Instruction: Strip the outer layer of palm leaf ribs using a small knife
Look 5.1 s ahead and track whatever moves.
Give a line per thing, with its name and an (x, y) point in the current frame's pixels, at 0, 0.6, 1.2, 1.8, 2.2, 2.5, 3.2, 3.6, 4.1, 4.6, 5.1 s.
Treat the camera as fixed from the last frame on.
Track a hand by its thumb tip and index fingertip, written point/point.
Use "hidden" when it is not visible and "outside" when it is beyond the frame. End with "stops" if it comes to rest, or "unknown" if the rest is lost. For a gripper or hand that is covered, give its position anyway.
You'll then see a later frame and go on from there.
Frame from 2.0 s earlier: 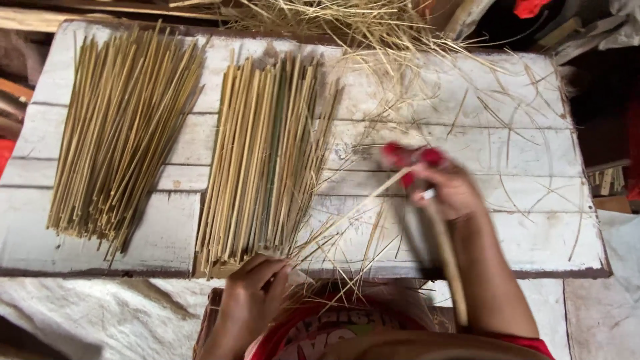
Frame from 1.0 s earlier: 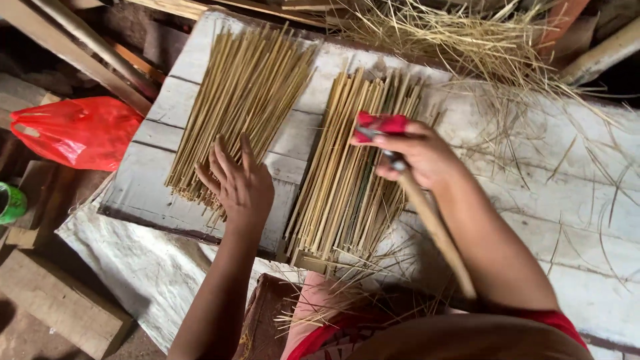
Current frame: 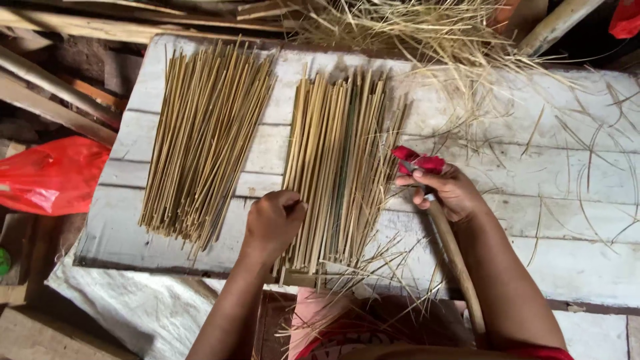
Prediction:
small knife with long wooden handle: (450, 245) (451, 251) (478, 282) (495, 268) (456, 294) (495, 281) (448, 296) (531, 272) (560, 273) (569, 244) (534, 242)
red cloth pad: (418, 161) (419, 168) (434, 201) (453, 189) (414, 228) (458, 202) (417, 235) (496, 171) (543, 165) (544, 134) (498, 150)
thin palm leaf rib: hidden (349, 161) (426, 213) (429, 218) (435, 204) (436, 214) (432, 209) (436, 214) (434, 215) (439, 215) (426, 216)
left hand: (305, 210)/(302, 203) (310, 219)/(309, 211) (371, 267)/(375, 259) (378, 274)/(383, 267) (380, 259)/(384, 252) (391, 273)/(388, 258) (383, 267)/(390, 262) (382, 273)/(389, 260) (383, 274)/(387, 265) (390, 278)/(390, 268) (381, 278)/(385, 277)
right hand: (413, 175)/(412, 169) (421, 188)/(407, 173) (432, 221)/(418, 198) (448, 205)/(439, 196) (417, 247)/(402, 234) (449, 228)/(435, 220) (416, 258)/(391, 231) (499, 197)/(490, 182) (519, 195)/(499, 172) (539, 150)/(504, 131) (485, 170)/(465, 151)

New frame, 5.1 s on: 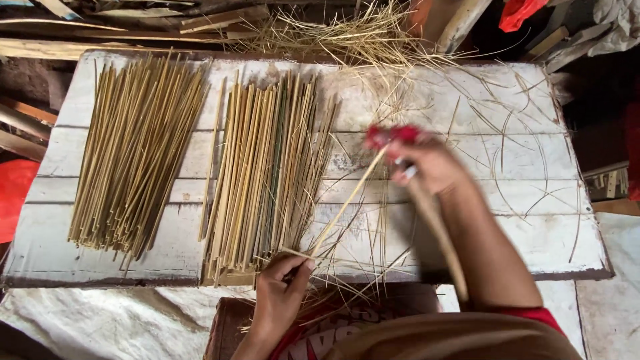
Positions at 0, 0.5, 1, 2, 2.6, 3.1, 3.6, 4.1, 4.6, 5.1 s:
small knife with long wooden handle: (428, 215) (421, 232) (414, 242) (420, 250) (422, 255) (420, 258) (397, 284) (436, 260) (452, 266) (441, 265)
red cloth pad: (392, 136) (379, 161) (367, 171) (380, 175) (397, 176) (392, 180) (358, 215) (417, 174) (436, 190) (423, 185)
thin palm leaf rib: (347, 203) (349, 202) (348, 201) (348, 211) (327, 241) (294, 279) (311, 274) (312, 210) (251, 171) (358, 208)
left hand: (308, 265)/(313, 264) (306, 263)/(311, 257) (303, 262)/(306, 254) (302, 263)/(304, 255) (309, 261)/(311, 253) (318, 256)/(320, 250) (329, 257)/(332, 265) (310, 202)/(326, 203) (261, 177)/(270, 167) (233, 252)/(261, 245)
right hand: (381, 154)/(369, 140) (370, 170)/(360, 166) (365, 184)/(351, 179) (370, 193)/(359, 179) (377, 196)/(368, 182) (382, 192)/(373, 188) (362, 229)/(346, 211) (417, 187)/(402, 171) (448, 197)/(425, 188) (417, 200)/(406, 189)

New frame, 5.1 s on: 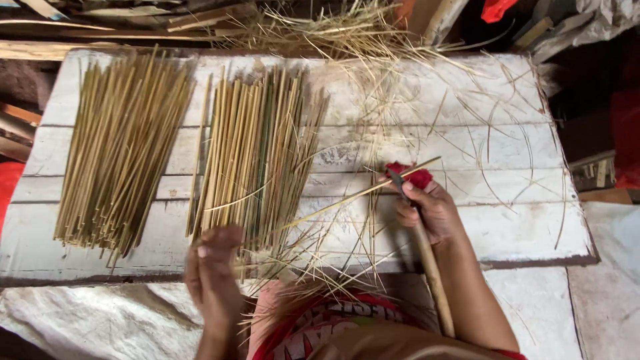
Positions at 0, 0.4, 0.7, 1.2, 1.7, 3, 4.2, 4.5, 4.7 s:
small knife with long wooden handle: (427, 254) (402, 264) (405, 253) (409, 253) (425, 240) (387, 271) (412, 258) (433, 237) (416, 253)
red cloth pad: (408, 175) (372, 190) (368, 184) (367, 186) (387, 163) (347, 207) (373, 177) (396, 159) (389, 167)
thin palm leaf rib: (345, 200) (357, 202) (349, 204) (348, 207) (349, 211) (349, 211) (353, 200) (357, 211) (343, 196)
left hand: (218, 245)/(247, 238) (307, 248)/(310, 241) (304, 252)/(307, 249) (302, 257)/(309, 252) (305, 264)/(310, 269) (313, 271)/(321, 258) (308, 260)/(315, 260) (309, 275)/(316, 268) (305, 266)/(312, 245)
right hand: (403, 190)/(392, 180) (366, 215)/(353, 194) (366, 198)/(353, 180) (365, 200)/(349, 183) (384, 185)/(378, 171) (348, 220)/(334, 211) (382, 196)/(382, 200) (395, 180)/(379, 159) (405, 175)/(381, 167)

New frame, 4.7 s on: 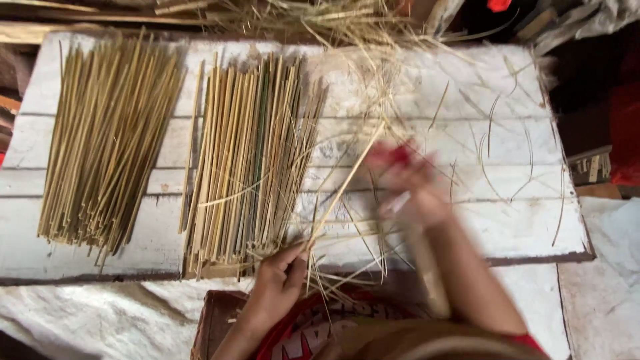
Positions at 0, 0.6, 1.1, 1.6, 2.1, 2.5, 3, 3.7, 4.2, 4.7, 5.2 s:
small knife with long wooden handle: (418, 244) (374, 263) (358, 263) (376, 254) (347, 269) (403, 231) (378, 257) (382, 257) (394, 247) (402, 254) (416, 262)
red cloth pad: (392, 156) (326, 198) (313, 201) (327, 182) (307, 218) (379, 153) (340, 183) (347, 194) (364, 176) (375, 184) (387, 181)
thin palm leaf rib: (344, 186) (338, 176) (322, 180) (328, 184) (283, 264) (274, 267) (281, 266) (269, 275) (263, 274) (260, 278) (285, 230)
left hand: (304, 258)/(312, 237) (304, 256)/(308, 232) (295, 255)/(304, 236) (291, 263)/(303, 246) (290, 251)/(300, 241) (291, 257)/(300, 255) (296, 253)/(302, 246) (304, 243)/(302, 248) (293, 244)/(298, 252) (285, 250)/(293, 258) (285, 217)/(292, 212)
right hand: (409, 164)/(383, 156) (339, 210)/(332, 202) (317, 209)/(303, 192) (333, 192)/(334, 169) (312, 231)/(298, 221) (361, 173)/(352, 161) (340, 207)/(324, 191) (345, 211)/(330, 194) (355, 201)/(348, 179) (373, 198)/(362, 183) (414, 179)/(371, 178)

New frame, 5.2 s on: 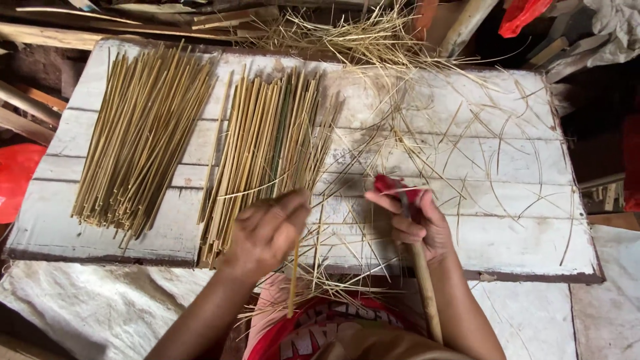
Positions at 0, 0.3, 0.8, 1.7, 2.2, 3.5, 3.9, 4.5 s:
small knife with long wooden handle: (422, 268) (401, 261) (401, 262) (447, 244) (390, 254) (398, 255) (396, 256) (384, 269)
red cloth pad: (398, 189) (375, 186) (364, 193) (418, 165) (354, 191) (363, 189) (362, 190) (357, 208)
thin palm leaf rib: (300, 225) (336, 247) (357, 209) (368, 213) (365, 188) (356, 201) (310, 242) (298, 264)
left hand: (301, 212)/(308, 208) (332, 254)/(333, 254) (313, 260)/(319, 260) (303, 268)/(306, 277) (307, 250)/(310, 251) (289, 241)/(294, 246) (299, 254)/(301, 236) (313, 247)/(317, 244)
right hand: (424, 189)/(382, 186) (379, 200)/(361, 187) (366, 206)/(352, 190) (421, 174)/(410, 168) (355, 209)/(352, 212) (363, 203)/(356, 198) (363, 203)/(360, 204) (352, 225)/(342, 209)

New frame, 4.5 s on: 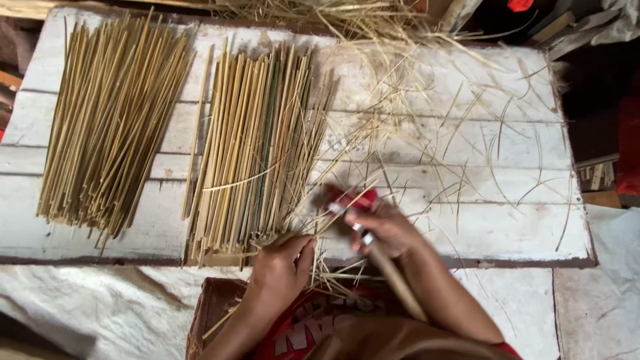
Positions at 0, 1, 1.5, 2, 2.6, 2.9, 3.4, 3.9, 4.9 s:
small knife with long wooden handle: (384, 264) (291, 182) (341, 197) (410, 246) (435, 255) (437, 258) (463, 264) (480, 261) (399, 280)
red cloth pad: (354, 200) (221, 107) (291, 125) (391, 165) (429, 182) (431, 185) (466, 188) (492, 186) (364, 211)
thin palm leaf rib: (292, 260) (144, 146) (160, 163) stops
thin palm leaf rib: (197, 131) (197, 131) (202, 141) (339, 189) (395, 200) (397, 201) (430, 200) (468, 197) (396, 188)
loose thin palm shavings: hidden hidden hidden (318, 228) (318, 228) (318, 228) (356, 222) (397, 222) (457, 238)
left hand: (308, 244)/(312, 240) (166, 150)/(157, 149) (193, 156)/(194, 162) (316, 205)/(314, 203) (167, 87)/(168, 92) (179, 74)/(183, 75) (354, 176)/(353, 175) (387, 248)/(380, 208) (337, 246)/(341, 232)
right hand: (349, 220)/(337, 201) (221, 124)/(215, 117) (287, 142)/(287, 143) (390, 183)/(373, 170) (420, 197)/(412, 190) (422, 198)/(419, 192) (458, 202)/(448, 182) (487, 200)/(472, 191) (363, 228)/(357, 225)

